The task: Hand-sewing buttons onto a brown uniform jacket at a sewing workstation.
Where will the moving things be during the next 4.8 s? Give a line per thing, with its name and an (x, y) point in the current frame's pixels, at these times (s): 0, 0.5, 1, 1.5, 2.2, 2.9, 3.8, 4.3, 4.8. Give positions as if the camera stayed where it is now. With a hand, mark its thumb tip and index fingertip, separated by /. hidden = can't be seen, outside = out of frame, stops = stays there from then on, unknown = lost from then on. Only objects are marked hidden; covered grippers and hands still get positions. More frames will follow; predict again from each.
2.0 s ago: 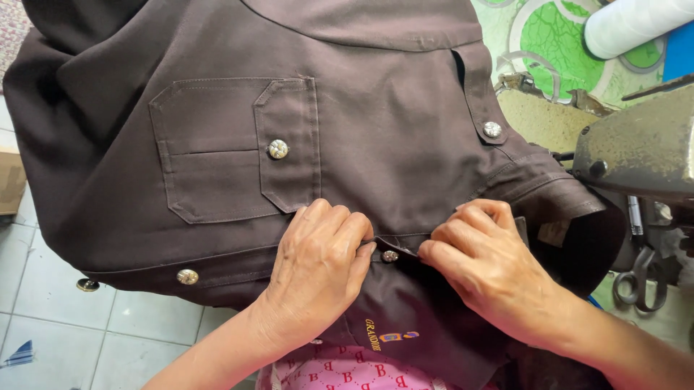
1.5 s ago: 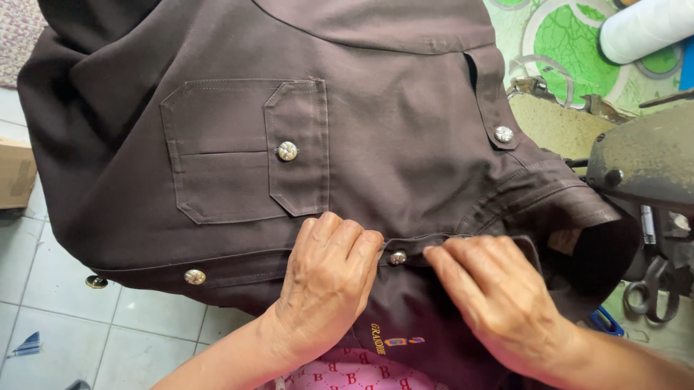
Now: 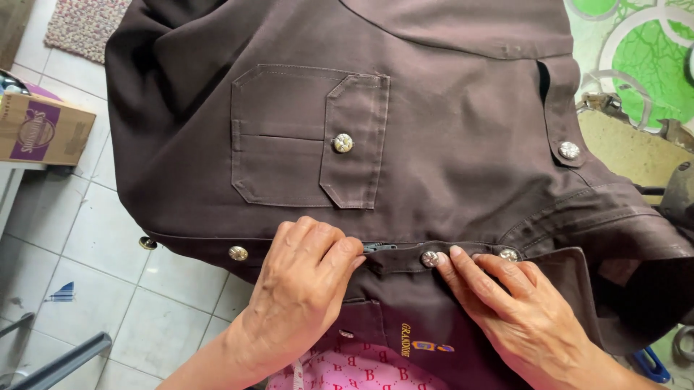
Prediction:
left hand: (357, 247)/(351, 259) (402, 293)/(392, 275) (409, 296)/(383, 272) (405, 243)/(407, 260) (431, 273)/(427, 269) (431, 279)/(428, 265) (425, 242)/(421, 252) (424, 245)/(424, 253) (416, 244)/(424, 254)
right hand: (476, 291)/(442, 260) (475, 296)/(442, 260) (478, 293)/(442, 259) (473, 296)/(442, 259) (475, 305)/(448, 264) (478, 301)/(448, 269) (486, 305)/(456, 266) (502, 300)/(479, 263) (499, 302)/(471, 262)

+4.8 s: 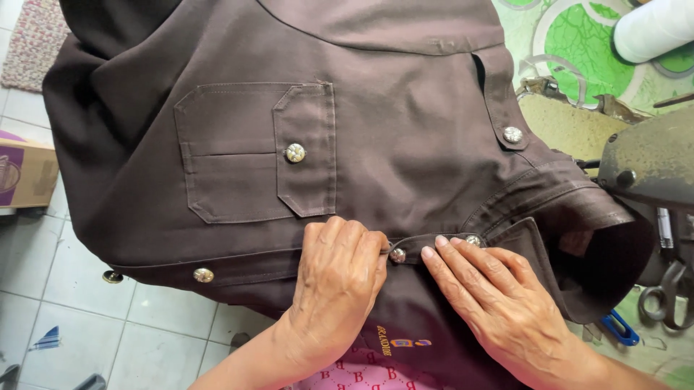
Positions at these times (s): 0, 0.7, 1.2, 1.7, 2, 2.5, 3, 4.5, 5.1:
brown uniform jacket: (337, 166) (320, 156) (328, 155) (337, 172) stops
orange tailor's chalk: hidden (645, 234) (645, 234) (631, 312) (622, 359) (407, 266) (399, 273) (656, 299) (634, 277)
left hand: (373, 243)/(380, 252) (391, 248)/(390, 244) (406, 266)/(400, 259) (395, 311)/(399, 291) (391, 303)/(395, 289) (383, 320)/(392, 295) (382, 323)/(390, 298) (386, 324)/(381, 320) (376, 342)/(386, 314)
right hand: (457, 289)/(426, 254) (691, 342)/outside (599, 302)/(594, 274) (621, 261)/(625, 252) (608, 366)/(622, 352) (406, 272)/(401, 274) (400, 271)/(401, 270) (668, 303)/(653, 291) (650, 277)/(644, 268)

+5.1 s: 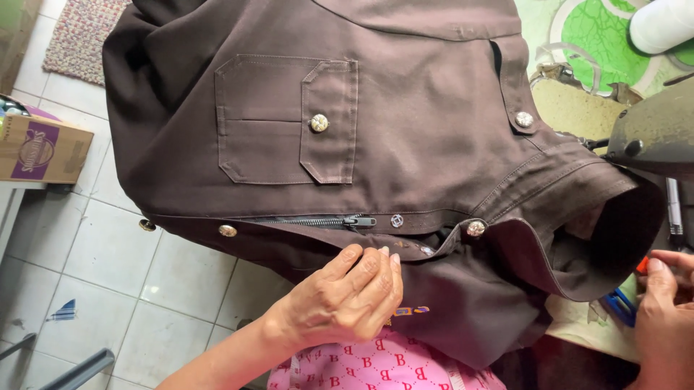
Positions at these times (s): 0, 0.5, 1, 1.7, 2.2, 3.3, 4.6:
brown uniform jacket: (358, 141) (360, 135) (355, 139) (367, 134) (361, 127) (349, 108) (375, 146)
sewing needle with thread: hidden hidden hidden hidden hidden outside (508, 383)
right hand: (660, 263)/(654, 255) (616, 276)/(619, 268) (442, 243)/(449, 233) (460, 233)/(457, 225) (629, 302)/(632, 284) outside (555, 389)/(559, 387)

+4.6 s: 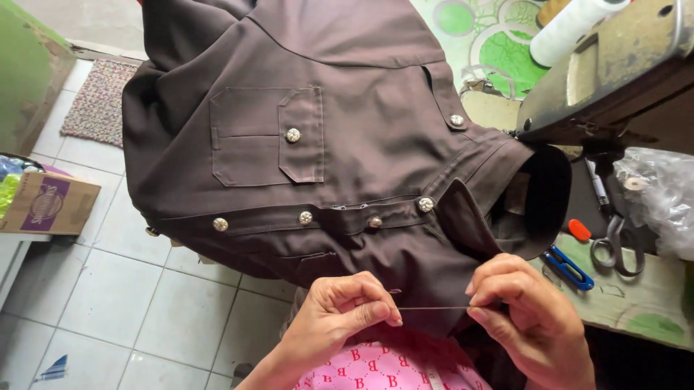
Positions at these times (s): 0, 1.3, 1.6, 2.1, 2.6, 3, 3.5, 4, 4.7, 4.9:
sewing needle with thread: (436, 309) (393, 286) (395, 282) (390, 276) (400, 285) (401, 281) (406, 278) (452, 288) (394, 261) (383, 247)
left hand: (392, 311)/(396, 317) (380, 271)/(374, 245) (382, 272)/(374, 248) (374, 272)/(381, 271) (391, 285)/(394, 276) (399, 287)/(393, 281) (388, 276)/(385, 278) (386, 281)/(380, 284) (366, 237)/(365, 229) (361, 236)/(357, 224)
right hand: (473, 309)/(476, 307) (404, 286)/(400, 280) (403, 285)/(398, 261) (414, 280)/(400, 267) (411, 292)/(403, 282) (407, 296)/(411, 279) (445, 285)/(446, 275) (606, 286)/(599, 273) (400, 255)/(400, 254) (387, 254)/(387, 249)

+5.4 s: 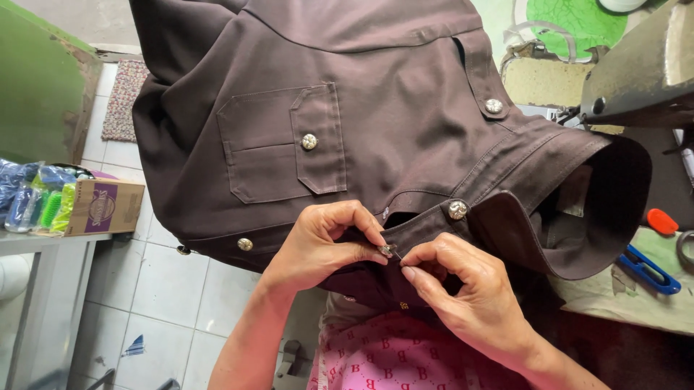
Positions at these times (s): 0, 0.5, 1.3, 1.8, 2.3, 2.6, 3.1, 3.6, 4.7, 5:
left hand: (387, 258)/(378, 246) (382, 256)/(375, 250) (386, 264)/(378, 259) (388, 263)/(380, 263) (387, 267)/(381, 262) (388, 267)/(382, 262) (388, 267)/(383, 261) (389, 267)/(383, 264) (381, 252)/(364, 238) (379, 251)/(362, 234)
right hand: (407, 269)/(408, 272) (407, 269)/(406, 270) (406, 273)/(405, 274) (404, 272)/(405, 273) (408, 275)/(405, 272) (409, 275)/(404, 273) (406, 274)/(405, 271) (404, 269)/(404, 270) (400, 266)/(398, 263) (399, 265)/(398, 262)

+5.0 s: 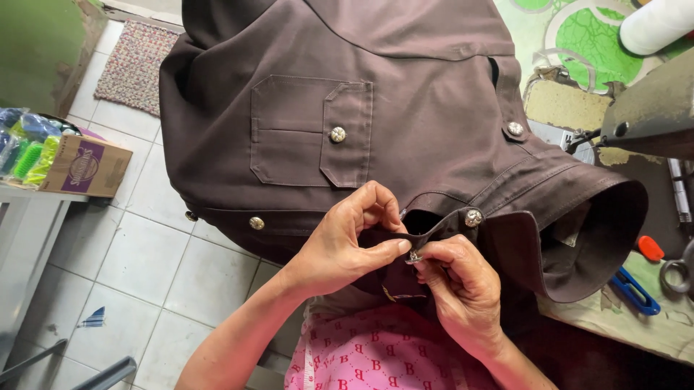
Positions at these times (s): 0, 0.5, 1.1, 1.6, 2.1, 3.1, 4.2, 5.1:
sewing needle with thread: (419, 256) (418, 255) (422, 247) (423, 236) (500, 183) (436, 240) (414, 232) (384, 329)
left hand: (406, 243)/(393, 224) (406, 244)/(391, 228) (407, 248)/(398, 226) (411, 245)/(403, 219) (409, 236)/(420, 239) (417, 250)/(415, 256) (411, 240)/(409, 234) (409, 244)/(404, 237)
right hand: (419, 261)/(419, 258) (419, 257)/(419, 259) (430, 259)/(443, 247) (432, 235)/(433, 233) (534, 150)/(541, 152) (454, 234)/(446, 232) (428, 236)/(416, 232) outside/(369, 382)

